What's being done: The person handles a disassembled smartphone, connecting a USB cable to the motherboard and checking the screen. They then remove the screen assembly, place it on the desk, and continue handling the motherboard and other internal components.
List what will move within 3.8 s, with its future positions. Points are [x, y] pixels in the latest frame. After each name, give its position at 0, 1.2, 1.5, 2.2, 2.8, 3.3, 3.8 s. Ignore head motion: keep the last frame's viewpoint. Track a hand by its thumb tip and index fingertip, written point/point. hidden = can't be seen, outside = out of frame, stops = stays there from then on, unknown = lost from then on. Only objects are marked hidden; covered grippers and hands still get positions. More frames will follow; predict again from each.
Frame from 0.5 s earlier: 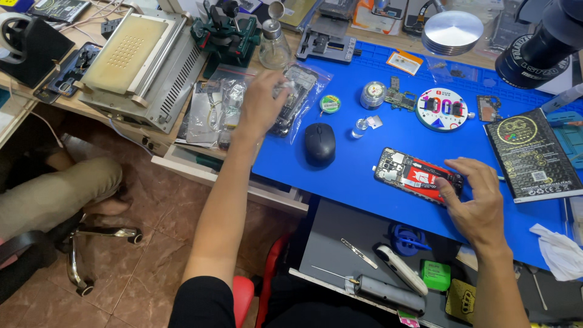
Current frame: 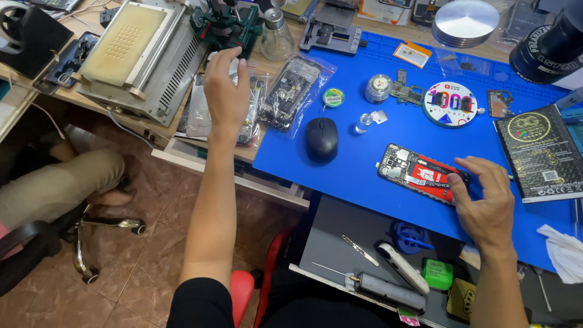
black screen protector package: [541, 153] [569, 184] [537, 185] [507, 149] [514, 148] [512, 150] [511, 153]
left hand: [241, 62]/[242, 49] [370, 183]/[383, 174] [375, 195]/[379, 172] [376, 197]/[380, 178] [374, 196]/[378, 178] [374, 196]/[378, 179] [376, 197]/[382, 181]
right hand: [453, 176]/[460, 160] outside [575, 233]/outside [529, 187]/[547, 173] [536, 184]/[558, 172] [533, 187]/[557, 175] [535, 190]/[553, 176]

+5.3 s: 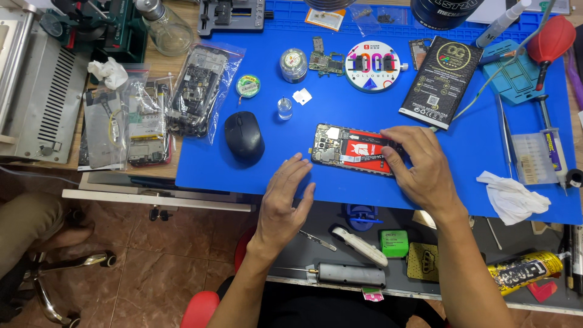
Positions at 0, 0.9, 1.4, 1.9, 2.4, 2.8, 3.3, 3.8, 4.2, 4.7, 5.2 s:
dark blue phone back cover: hidden hidden hidden hidden outside outside outside outside outside outside [158, 117]
left hand: [314, 185]/[313, 165] [300, 196]/[303, 181] [303, 192]/[307, 176] [304, 193]/[309, 178] [304, 193]/[309, 179] [306, 194]/[308, 180] [302, 195]/[302, 181] [138, 141]/[133, 123] outside outside [166, 148]/[118, 96]
right hand: [384, 146]/[382, 133] [356, 163]/[367, 131] [355, 168]/[367, 129] [356, 168]/[368, 129] [356, 168]/[368, 129] [357, 168]/[368, 129] [357, 168]/[367, 132] [212, 194]/[197, 169] [91, 196]/[80, 176] [79, 167]/[72, 149] [321, 118]/[319, 103]

